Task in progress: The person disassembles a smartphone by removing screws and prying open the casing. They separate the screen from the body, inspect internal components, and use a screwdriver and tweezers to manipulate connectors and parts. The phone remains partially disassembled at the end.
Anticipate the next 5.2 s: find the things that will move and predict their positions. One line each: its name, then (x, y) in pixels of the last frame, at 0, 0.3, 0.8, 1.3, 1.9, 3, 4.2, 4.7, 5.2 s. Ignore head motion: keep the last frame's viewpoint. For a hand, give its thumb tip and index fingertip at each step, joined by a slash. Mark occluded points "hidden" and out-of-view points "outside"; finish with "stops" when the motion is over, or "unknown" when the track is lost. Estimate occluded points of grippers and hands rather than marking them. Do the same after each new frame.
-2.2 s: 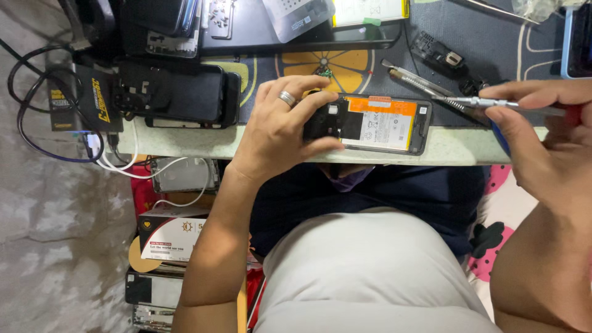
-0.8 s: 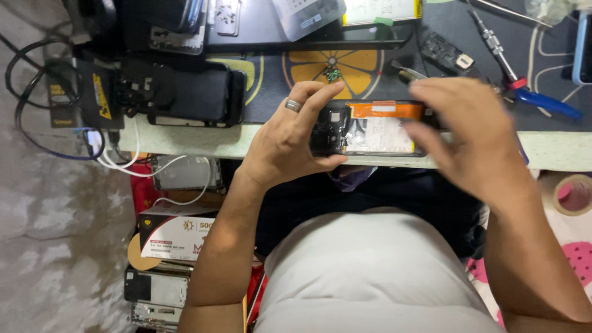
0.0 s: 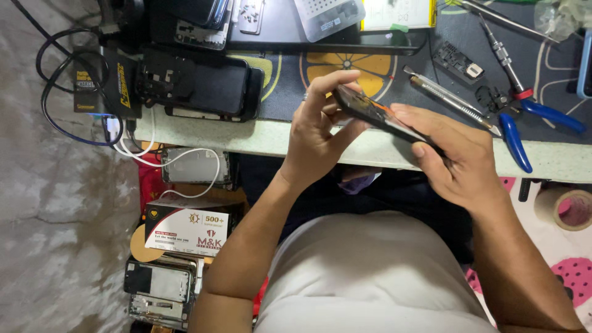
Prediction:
black smartphone with exposed battery: (392, 123) (404, 101) (421, 129) (425, 126) (371, 144) (362, 116) (369, 116) (392, 113) (411, 110)
left hand: (371, 125)/(353, 80) (373, 115)/(345, 58) (391, 129)/(381, 63) (394, 126)/(382, 61) (374, 145)/(388, 112) (350, 130)/(386, 96) (359, 125)/(393, 90) (397, 132)/(414, 62) (416, 132)/(434, 71)
right hand: (410, 144)/(405, 112) (414, 125)/(436, 94) (442, 134)/(425, 104) (442, 137)/(415, 117) (387, 161)/(394, 121) outside/(585, 14) unknown

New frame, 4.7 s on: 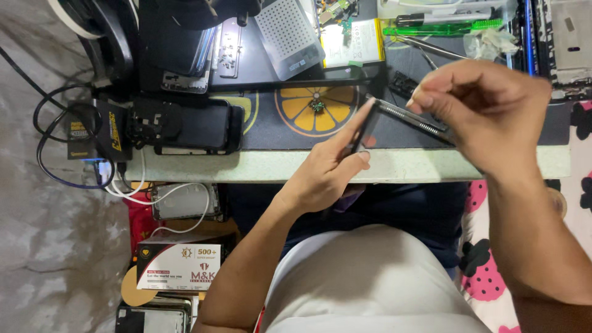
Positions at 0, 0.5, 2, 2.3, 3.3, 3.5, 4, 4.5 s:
black smartphone with exposed battery: (357, 142) (373, 138) (372, 141) (358, 154) (314, 169) (313, 171) (332, 167) (340, 174)
metal craft knife: (414, 121) (414, 121) (414, 121) (414, 121) (414, 121) (414, 121) (410, 130) (491, 140)
left hand: (364, 157)/(368, 100) (379, 155)/(386, 105) (377, 154)/(383, 104) (366, 152)/(372, 106) (295, 158)/(326, 130) (305, 159)/(319, 125) (313, 152)/(340, 129) (328, 158)/(316, 113)
right hand: (422, 91)/(429, 85) (402, 119)/(407, 113) (410, 96)/(414, 98) (428, 103)/(432, 102) unknown

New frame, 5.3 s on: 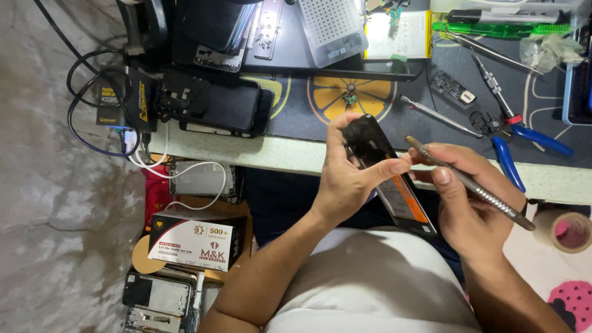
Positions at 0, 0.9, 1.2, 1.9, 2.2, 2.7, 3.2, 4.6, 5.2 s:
black smartphone with exposed battery: (390, 180) (394, 188) (391, 189) (393, 189) (397, 190) (399, 190) (396, 190) (347, 190) (376, 172)
metal craft knife: (472, 184) (486, 195) (481, 195) (469, 196) (452, 210) (484, 190) (463, 162) (484, 138) (423, 174)
left hand: (398, 163)/(367, 118) (376, 139)/(379, 122) (375, 133)/(380, 117) (377, 135)/(380, 117) (381, 136)/(381, 117) (382, 136)/(382, 119) (379, 135)/(380, 120) (327, 129)/(368, 130) (347, 104)/(391, 100)
right hand: (442, 169)/(437, 153) (449, 170)/(447, 164) (437, 169)/(435, 155) (423, 165)/(424, 145) (419, 174)/(421, 151) (433, 159)/(431, 146) (438, 151)/(425, 145) (448, 127)/(431, 133) (397, 191)/(394, 188)

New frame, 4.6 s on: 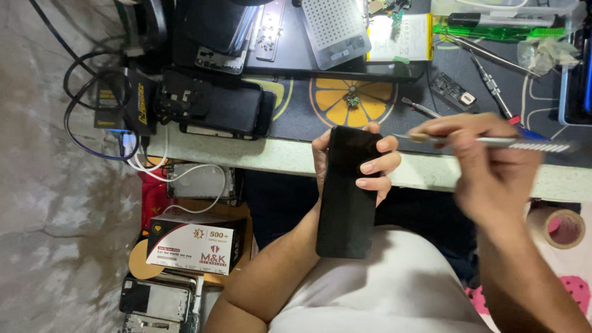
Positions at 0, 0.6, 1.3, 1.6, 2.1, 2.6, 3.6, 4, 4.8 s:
black smartphone with exposed battery: (350, 192) (376, 174) (432, 147) (447, 134) (428, 153) (443, 156) (383, 153) (396, 139) (411, 171)
metal craft knife: (490, 142) (423, 176) (470, 165) (500, 156) (476, 157) (493, 147) (492, 47) (508, 58) (508, 58)
small black SIM tray: hidden hidden (376, 145) (370, 148) hidden hidden (313, 129) stops
left hand: (329, 131)/(371, 133) (349, 106)/(392, 103) (373, 113)/(392, 114) (361, 127)/(379, 109) (333, 114)/(324, 75) (343, 117)/(341, 91) (368, 161)/(377, 142) (383, 158)/(388, 130) (374, 145)/(385, 133)
right hand: (451, 130)/(433, 136) (396, 192)/(393, 189) (463, 168)/(474, 150) (467, 158)/(482, 160) (450, 169)/(452, 164) (469, 164)/(455, 163) (518, 69)/(511, 60) (403, 180)/(429, 126) (403, 215)/(412, 157)

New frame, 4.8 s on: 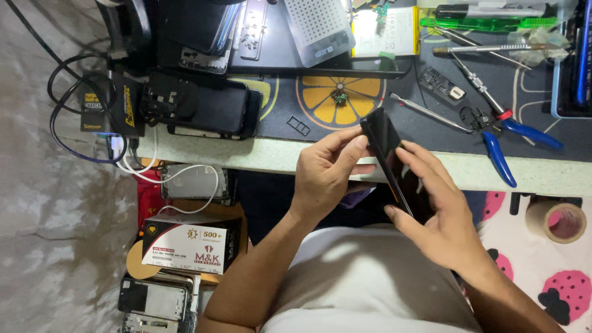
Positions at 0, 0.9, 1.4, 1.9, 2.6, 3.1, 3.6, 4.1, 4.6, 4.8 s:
black smartphone with exposed battery: (399, 166) (401, 164) (400, 167) (406, 167) (428, 173) (422, 182) (424, 173) (422, 132) (461, 144) (465, 143)
left hand: (360, 142)/(372, 129) (365, 143)/(375, 139) (363, 145)/(369, 121) (358, 151)/(368, 136) (373, 177)/(387, 138) (368, 170)/(384, 150) (363, 168)/(373, 160) (346, 157)/(353, 146) (388, 191)/(395, 177) (388, 194)/(397, 181)
right hand: (392, 211)/(399, 152) (386, 205)/(402, 152) (387, 207)/(400, 158) (399, 206)/(408, 163) (421, 200)/(440, 140) (425, 213)/(434, 151) (447, 204)/(427, 138) (450, 157)/(519, 98) (480, 123)/(527, 97) (483, 120)/(526, 97)

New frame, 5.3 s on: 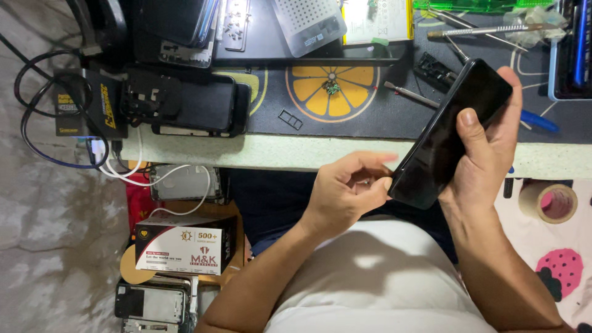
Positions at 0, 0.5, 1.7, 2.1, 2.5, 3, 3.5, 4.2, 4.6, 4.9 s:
black smartphone with exposed battery: (450, 134) (432, 137) (399, 162) (395, 166) (396, 160) (401, 141) (407, 145) (403, 149) stops
left hand: (386, 185)/(394, 165) (386, 168)/(396, 150) (365, 135)/(369, 101) (356, 128)/(364, 111) (341, 124)/(354, 108) (339, 138)/(345, 117) (349, 147)/(358, 121) (343, 141)/(352, 121) stops
right hand: (463, 113)/(501, 76) (431, 109)/(470, 64) (386, 142)/(405, 83) (381, 150)/(395, 89) (381, 152)/(393, 81) (400, 181)/(413, 111) (411, 182)/(415, 117) (411, 182)/(403, 121) (412, 183)/(401, 123) (418, 180)/(401, 121)

